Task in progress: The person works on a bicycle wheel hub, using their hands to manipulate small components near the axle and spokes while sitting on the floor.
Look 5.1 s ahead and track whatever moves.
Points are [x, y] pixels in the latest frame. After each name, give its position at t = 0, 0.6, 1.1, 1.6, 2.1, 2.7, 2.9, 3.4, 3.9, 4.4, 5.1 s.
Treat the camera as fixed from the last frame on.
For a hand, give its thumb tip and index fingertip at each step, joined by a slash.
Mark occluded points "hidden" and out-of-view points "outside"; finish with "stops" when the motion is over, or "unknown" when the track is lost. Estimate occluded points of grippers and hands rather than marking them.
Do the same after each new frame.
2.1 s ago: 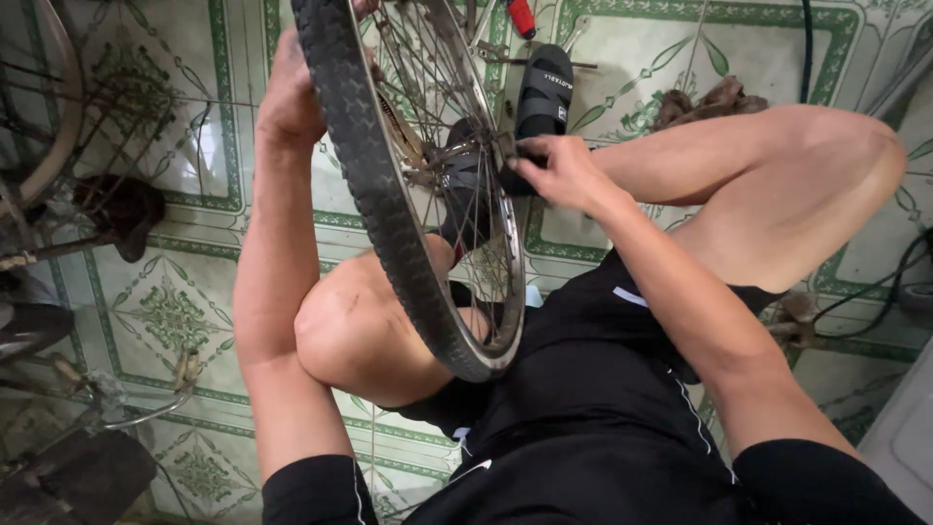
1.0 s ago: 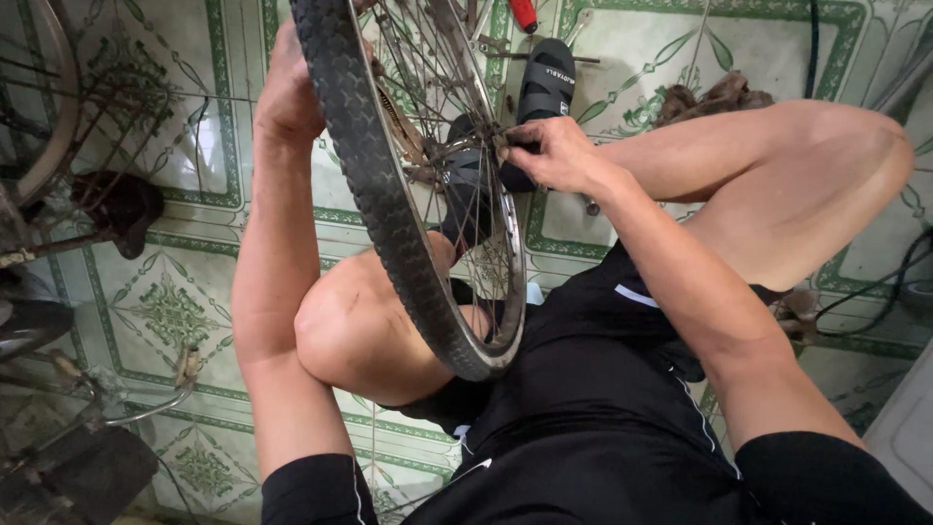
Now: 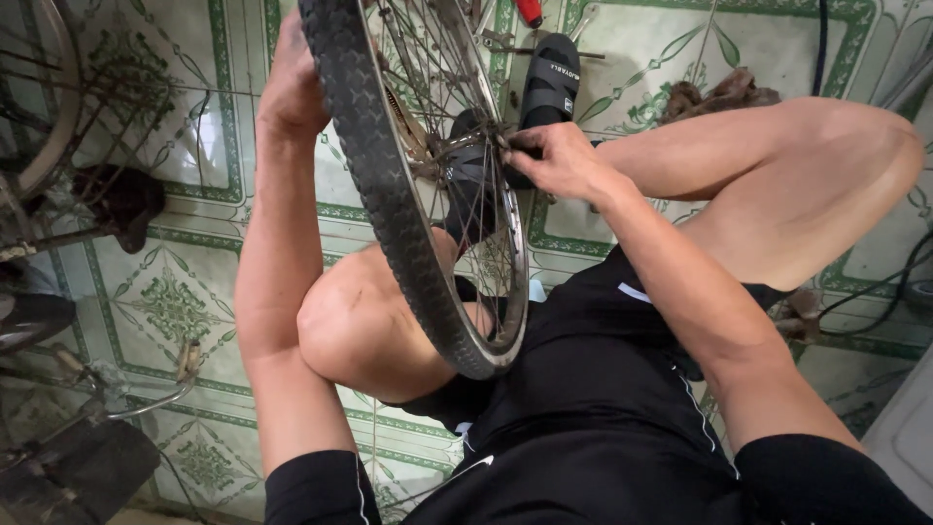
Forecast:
rusty locking pliers: [407, 124] [406, 123] [409, 125] [410, 133] [408, 128] [388, 117] [388, 117] [392, 118] [395, 120] stops
small metal wrench: [531, 178] [530, 177] [529, 188] [533, 203] [531, 210] [523, 132] [523, 126] [515, 126] [510, 126] [506, 132] [521, 200]
left hand: [325, 69]/[360, 24] [338, 63]/[363, 14] [349, 47]/[359, 19] [355, 46]/[364, 13] [355, 49]/[371, 4] [359, 48]/outside [358, 52]/[354, 3] [348, 34]/[354, 25] [360, 45]/[358, 33] [363, 46]/[359, 28] [347, 56]/[361, 3]
right hand: [509, 155]/[507, 140] [508, 151]/[511, 134] [508, 151]/[512, 139] [509, 154]/[514, 155] [503, 169]/[505, 172] [521, 143]/[517, 122] [518, 138]/[509, 119] [515, 133]/[500, 113] [508, 136]/[497, 119] [511, 141]/[499, 121] [506, 174]/[507, 165]

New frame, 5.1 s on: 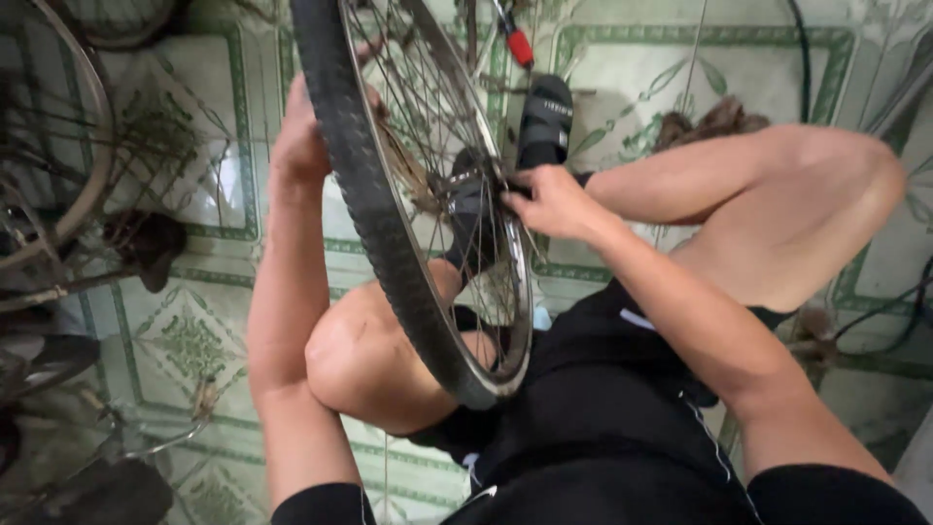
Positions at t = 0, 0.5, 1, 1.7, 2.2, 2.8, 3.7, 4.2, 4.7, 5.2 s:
rusty locking pliers: [399, 157] [400, 151] [394, 150] [398, 139] stops
small metal wrench: [523, 222] [519, 229] [526, 160] [521, 163] [519, 162] [519, 162] [527, 193] [524, 222] [525, 161] [516, 143]
left hand: [353, 95]/[366, 48] [359, 81]/[366, 31] [364, 80]/[364, 37] [373, 80]/[376, 39] [369, 78]/[382, 48] [363, 80]/[364, 74] [362, 80]/[362, 80] [367, 85]/[373, 67] [363, 82]/[365, 72] [361, 80]/[364, 70]
right hand: [508, 198]/[509, 189] [508, 202]/[510, 202] [523, 168]/[518, 149] [514, 168]/[509, 151] [509, 172]/[507, 155] [511, 171]/[505, 151] [507, 177]/[506, 162] [502, 181]/[502, 188] [521, 171]/[520, 151] [517, 155]/[504, 135]

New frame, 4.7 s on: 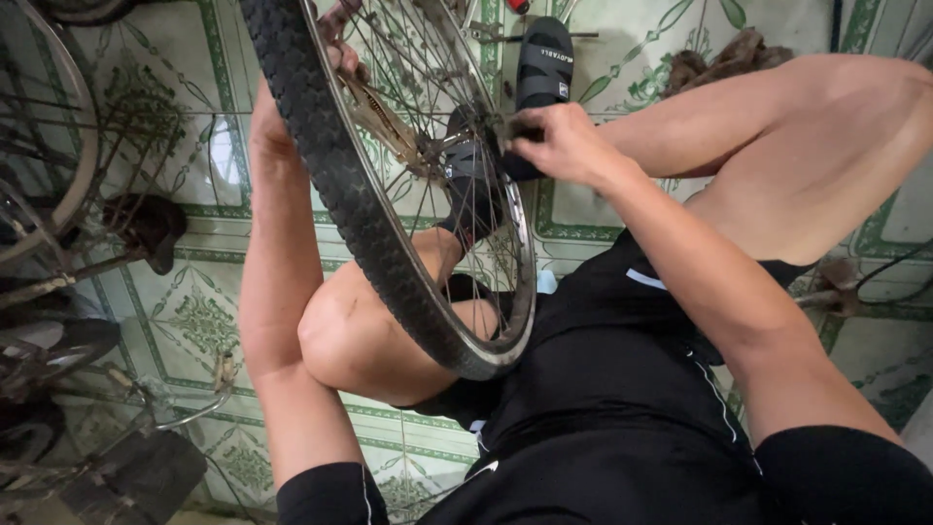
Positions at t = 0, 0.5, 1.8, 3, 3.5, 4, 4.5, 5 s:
small metal wrench: [519, 133] [507, 113] [508, 135] [530, 199] [527, 118] [515, 125] [514, 134] [516, 146]
right hand: [515, 144]/[513, 122] [509, 126]/[494, 105] [504, 143]/[498, 126] [512, 174]/[511, 160] [526, 122]/[514, 93] [516, 135]/[496, 108] [509, 138]/[493, 118] [505, 149]/[499, 125]

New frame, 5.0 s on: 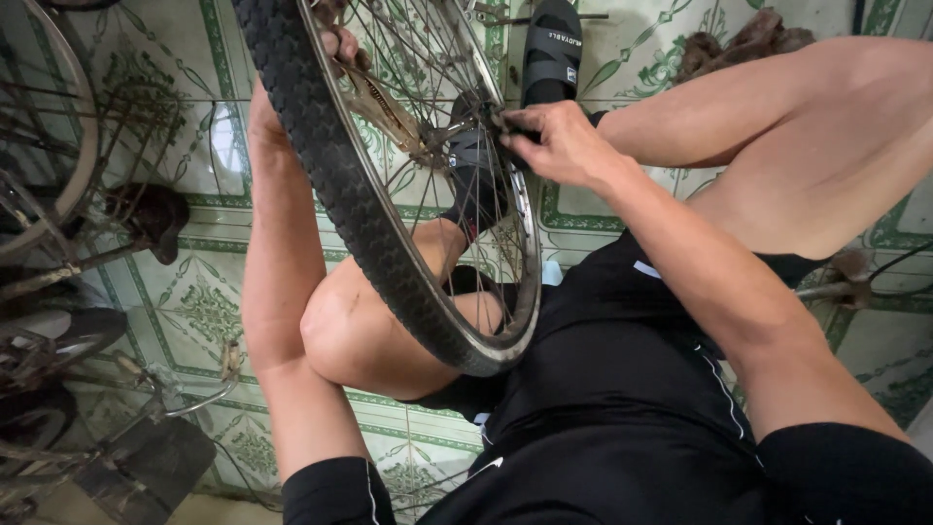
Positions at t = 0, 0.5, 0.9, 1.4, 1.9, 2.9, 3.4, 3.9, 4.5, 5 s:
small metal wrench: [520, 137] [529, 185] [525, 199] [526, 124] [521, 126] [526, 174] [524, 192] [522, 124] [522, 126] [528, 149]
left hand: [327, 48]/[327, 42] [331, 52]/[331, 45] [326, 51]/[329, 43] [326, 57]/[331, 42] [324, 59]/[327, 45] [332, 51]/[328, 45] [316, 71]/[317, 40] [307, 78]/[314, 43] [318, 68]/[323, 44] [319, 69]/[328, 45]
right hand: [509, 140]/[503, 115] [505, 150]/[503, 145] [507, 165]/[506, 153] [518, 129]/[514, 110] [513, 132]/[509, 108] [505, 145]/[508, 132] [498, 149]/[500, 155] [515, 134]/[516, 117] [506, 136]/[503, 113] [505, 138]/[506, 117]

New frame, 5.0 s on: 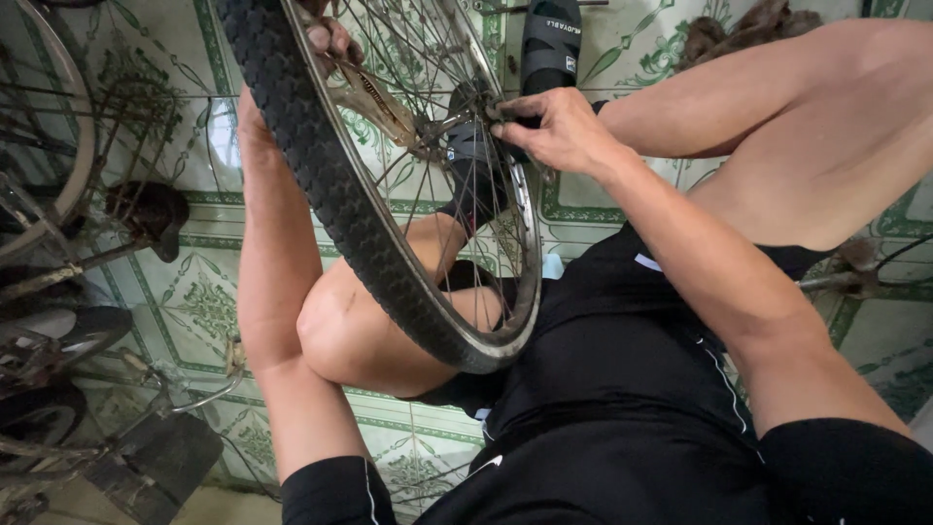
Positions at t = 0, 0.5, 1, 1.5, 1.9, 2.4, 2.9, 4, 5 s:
small metal wrench: [525, 143] [529, 148] [529, 148] [533, 181] [527, 188] [534, 131] [517, 87] [498, 94] [499, 103]
left hand: [308, 65]/[317, 39] [309, 57]/[315, 40] [305, 70]/[312, 40] [307, 58]/[315, 41] [314, 70]/[317, 21] [300, 68]/outside [306, 76]/[313, 51] [291, 79]/[306, 45] [288, 74]/[304, 40]
right hand: [502, 131]/[502, 110] [501, 131]/[501, 110] [503, 130]/[504, 113] [500, 134]/[507, 129] [492, 132]/[496, 147] [523, 142]/[525, 120] [520, 97]/[503, 74] [500, 97]/[485, 75] [503, 110]/[492, 84]

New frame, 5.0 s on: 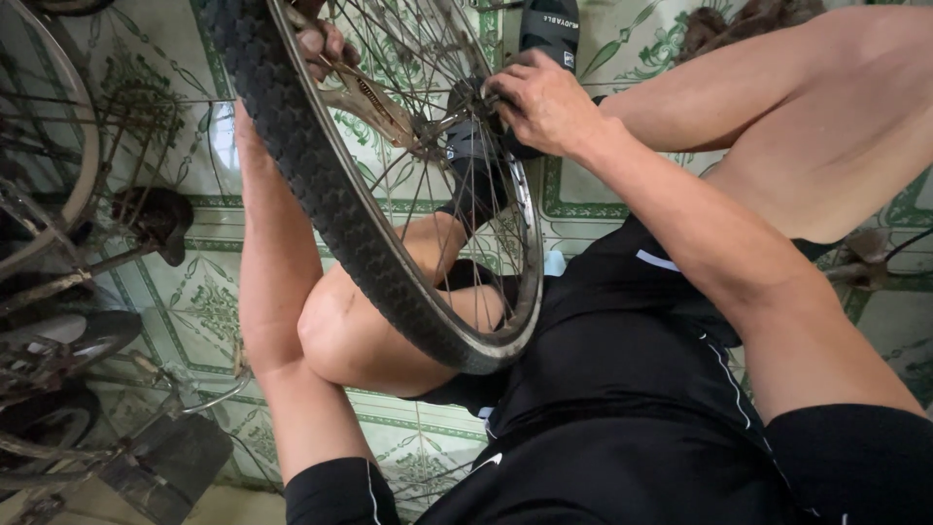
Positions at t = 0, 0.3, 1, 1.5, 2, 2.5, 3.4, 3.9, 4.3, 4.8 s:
small metal wrench: [497, 101] [499, 108] [511, 137] [516, 148] [518, 94] [512, 89] [507, 95] [508, 100] stops
left hand: [284, 76]/[298, 42] [294, 65]/[303, 47] [308, 54]/[308, 27] [306, 60]/[308, 31] [294, 75]/[283, 3] [296, 69]/[314, 47] [279, 64]/[306, 49] [278, 70]/[301, 57] stops
right hand: [502, 107]/[490, 82] [499, 118]/[491, 93] [501, 138]/[503, 125] [510, 157]/[510, 138] [512, 108]/[509, 83] [521, 99]/[504, 78] [508, 105]/[492, 85] [508, 108]/[494, 85] stops

